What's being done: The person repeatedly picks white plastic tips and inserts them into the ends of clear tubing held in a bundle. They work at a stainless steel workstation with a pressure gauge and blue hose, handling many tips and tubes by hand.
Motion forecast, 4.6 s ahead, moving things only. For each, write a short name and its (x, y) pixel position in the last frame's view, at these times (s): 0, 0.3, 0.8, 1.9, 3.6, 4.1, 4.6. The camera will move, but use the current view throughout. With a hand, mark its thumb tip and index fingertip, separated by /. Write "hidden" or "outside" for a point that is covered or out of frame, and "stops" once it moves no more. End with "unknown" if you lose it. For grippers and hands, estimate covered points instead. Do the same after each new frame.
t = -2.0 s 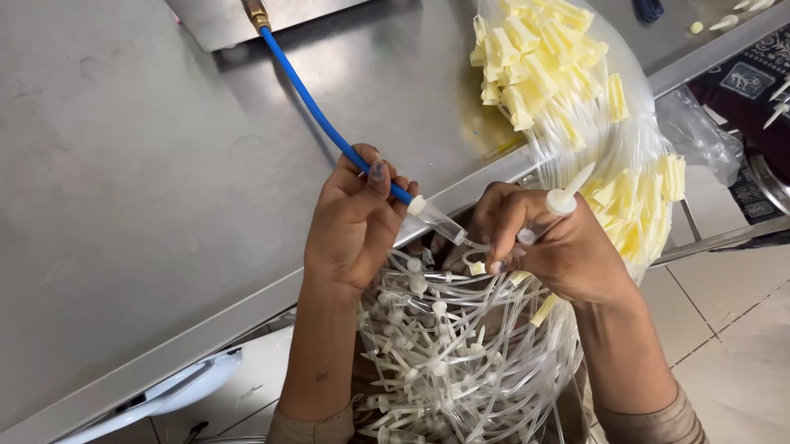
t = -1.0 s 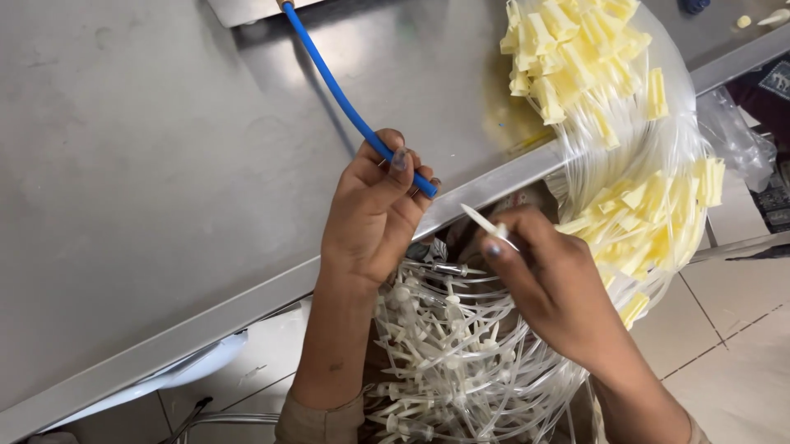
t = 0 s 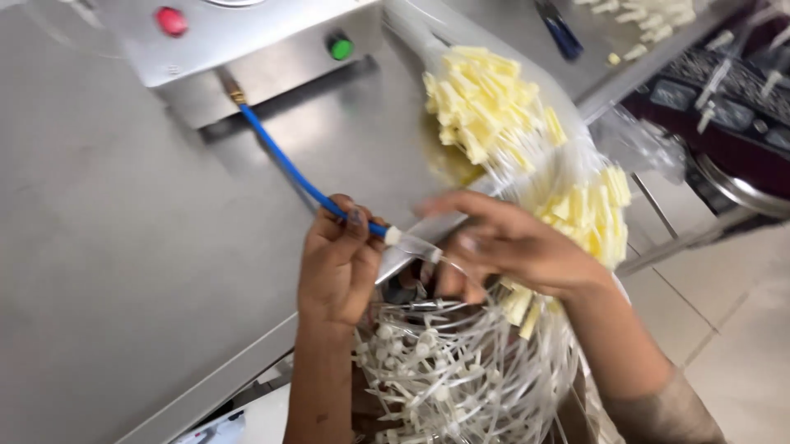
blue air hose: (300, 179) (293, 180) (299, 183) (311, 192) hidden hidden hidden
bundle of clear tubes with white tips and yellow ends: (518, 321) (518, 321) (518, 321) (518, 321) outside outside (629, 339)
left hand: (362, 214)/(351, 206) (360, 220)/(350, 213) (364, 220)/(354, 217) (373, 232)/(360, 220) unknown
right hand: (457, 245)/(421, 216) (503, 317)/(462, 274) (477, 280)/(472, 275) (555, 425)/(503, 322) outside outside outside

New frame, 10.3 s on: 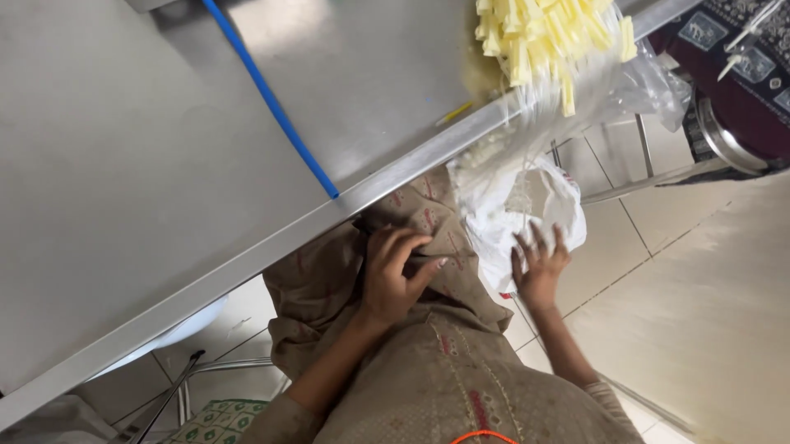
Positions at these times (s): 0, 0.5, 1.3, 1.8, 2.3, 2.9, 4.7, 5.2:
bundle of clear tubes with white tips and yellow ends: (546, 43) (546, 43) (546, 43) (530, 34) (534, 35) (530, 34) (750, 192) (634, 257)
left hand: (443, 261)/(427, 238) (506, 231)/(490, 187) (506, 197)/(479, 134) (533, 172)/(521, 146) (522, 168)/(515, 156) (522, 174)/(519, 157) (654, 286)/(613, 294) (545, 331)/(529, 197)
right hand: (516, 246)/(517, 232) (522, 116)/(548, 89) (614, 139)/(641, 121) (482, 194)/(486, 164) (468, 204)/(489, 166) (472, 201)/(475, 190) unknown

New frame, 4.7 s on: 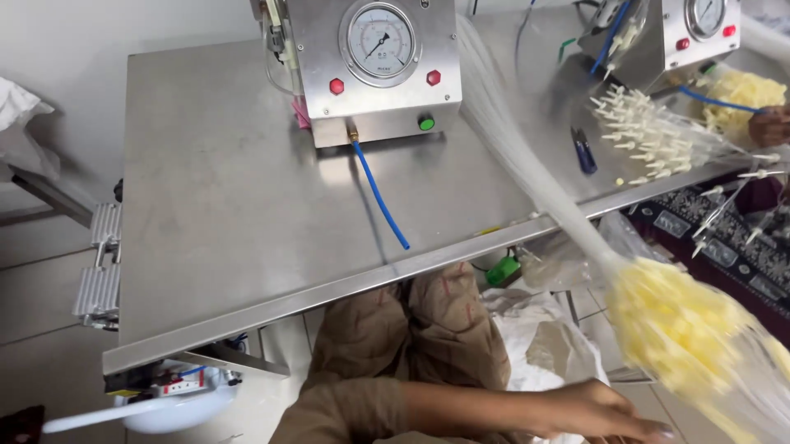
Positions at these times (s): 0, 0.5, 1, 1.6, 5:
bundle of clear tubes with white tips and yellow ends: (673, 321) (572, 313) (412, 321) (411, 297) (431, 217)
left hand: (656, 428)/outside (532, 363)/(528, 294) (359, 272)/(368, 266) (351, 225)/(364, 209) (406, 429)/(400, 399)

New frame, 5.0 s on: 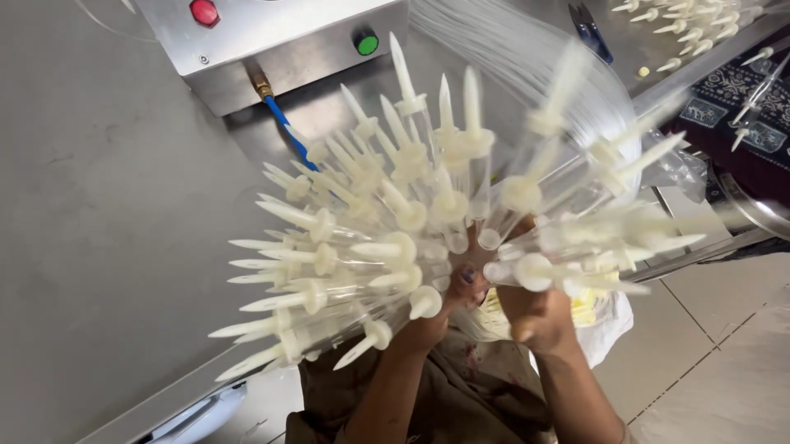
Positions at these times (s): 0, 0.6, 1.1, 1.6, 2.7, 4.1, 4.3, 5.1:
blue air hose: (289, 130) (289, 130) (289, 130) (324, 215) (349, 237) (357, 241) stops
bundle of clear tubes with white tips and yellow ends: (383, 241) (429, 235) (321, 336) (335, 251) (340, 248) (340, 247) (347, 261) (354, 259)
small bunch of white-tipped clear tubes: (592, 210) (703, 231) hidden hidden (446, 238) (493, 265) (492, 277) (483, 289)
left hand: outside/(400, 429) (485, 324)/(472, 295) (281, 303)/(283, 292) (340, 209)/(342, 199) (361, 226)/(354, 212) (367, 231)/(364, 214) stops
right hand: (531, 338)/(515, 250) (590, 274)/(591, 239) unknown

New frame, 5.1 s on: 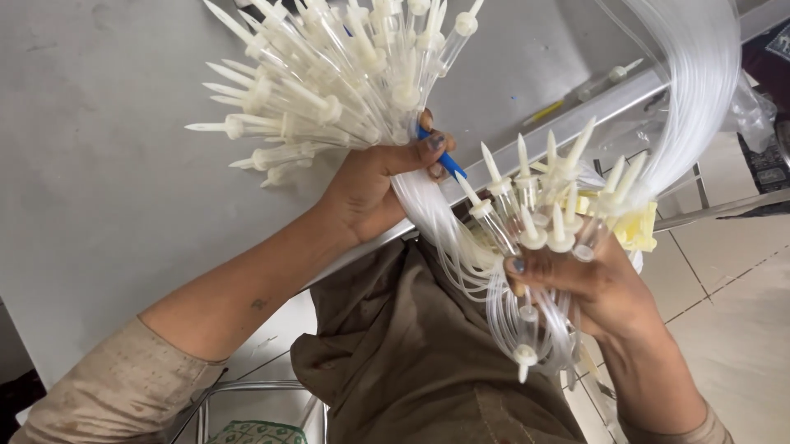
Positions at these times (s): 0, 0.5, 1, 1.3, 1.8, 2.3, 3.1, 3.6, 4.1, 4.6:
small bunch of white-tipped clear tubes: (555, 222) (564, 228) (552, 189) (587, 216) (619, 207) (604, 201) (549, 203) (580, 207) (587, 208) (588, 215)
left hand: (436, 148)/(428, 130) (432, 144)/(435, 133) (429, 140)/(442, 141) (427, 136)/(443, 140) (433, 138)/(427, 121) (431, 138)/(424, 122) (427, 140)/(437, 141) (429, 134)/(433, 139) (427, 133)/(428, 131) (427, 132)/(427, 121)
right hand: (523, 269)/(525, 222) (527, 264)/(531, 239) (534, 193)/(516, 186) (553, 265)/(535, 226) (532, 236)/(560, 198) (533, 244)/(550, 204) (501, 228)/(496, 216) (551, 239)/(529, 213) (530, 246)/(543, 201) (540, 255)/(544, 223)

